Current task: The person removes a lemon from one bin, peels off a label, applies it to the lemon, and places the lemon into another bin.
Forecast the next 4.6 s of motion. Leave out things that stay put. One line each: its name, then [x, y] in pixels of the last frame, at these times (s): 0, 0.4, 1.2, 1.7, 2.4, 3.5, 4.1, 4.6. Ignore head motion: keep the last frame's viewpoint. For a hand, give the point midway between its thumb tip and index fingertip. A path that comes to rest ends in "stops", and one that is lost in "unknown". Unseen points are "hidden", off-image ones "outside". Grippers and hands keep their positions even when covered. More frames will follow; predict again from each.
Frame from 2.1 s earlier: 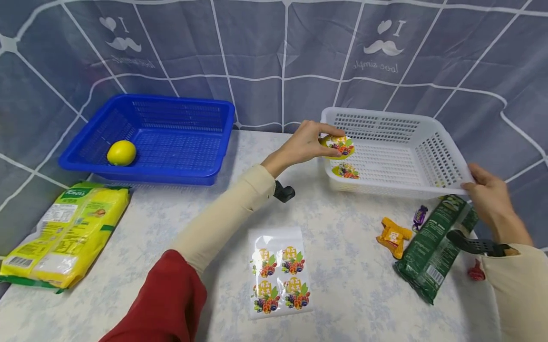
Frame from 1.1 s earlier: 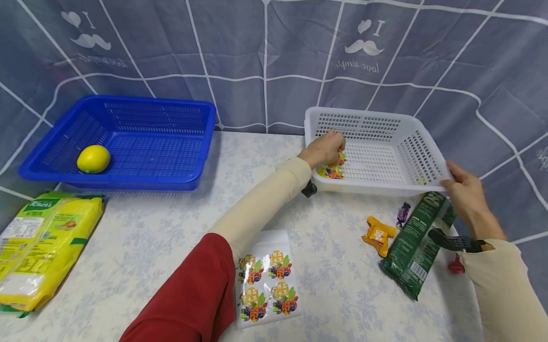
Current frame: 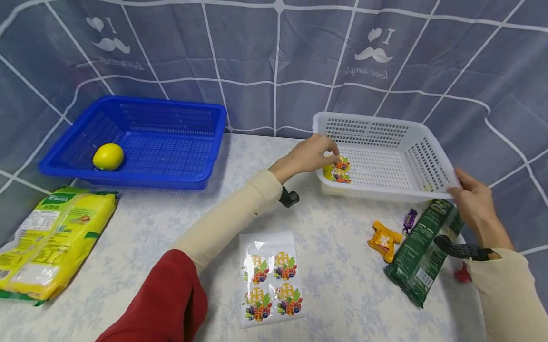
yellow lemon: [108, 157] [108, 157] [108, 157] [105, 154] [112, 146] [113, 137] [114, 131] [195, 147]
left hand: [336, 157] [279, 151] [115, 140] [98, 149] [111, 144] [108, 134] [110, 128] [190, 144]
right hand: [452, 176] [450, 176] [392, 142] [253, 140] [195, 157] unknown

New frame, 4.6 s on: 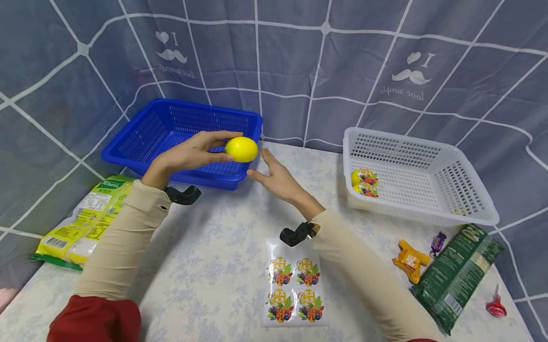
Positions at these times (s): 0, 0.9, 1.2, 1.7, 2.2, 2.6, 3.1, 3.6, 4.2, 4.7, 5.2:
yellow lemon: [241, 149] [298, 173] [299, 185] [297, 191] stops
white sheet of fruit labels: [293, 281] [293, 281] [293, 281] [293, 281] [293, 281] [294, 273] [304, 237] [310, 235] [308, 233] [307, 248] [297, 270]
colorful fruit label sticker: [280, 271] [280, 271] [280, 271] [280, 271] [280, 271] [281, 261] [292, 224] [297, 217] [298, 214] [300, 204] [298, 200]
left hand: [234, 146] [290, 168] [290, 182] [288, 189] [289, 190] [292, 184] [294, 205] [299, 211] [298, 207] [296, 200] [293, 194]
right hand: [253, 157] [301, 170] [301, 183] [298, 190] [302, 211] [301, 242] [316, 211] [323, 207] [324, 205] [314, 218] [302, 234]

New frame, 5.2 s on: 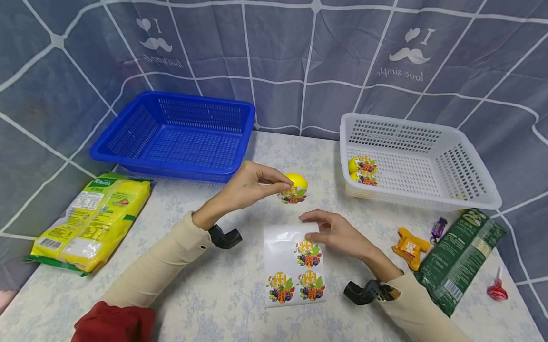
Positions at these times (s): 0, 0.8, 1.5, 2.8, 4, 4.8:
yellow lemon: [295, 182] [294, 184] [295, 192] [294, 195] [293, 191] [298, 191]
right hand: [299, 227] [294, 182] [290, 191] [290, 192] [289, 189] [294, 187]

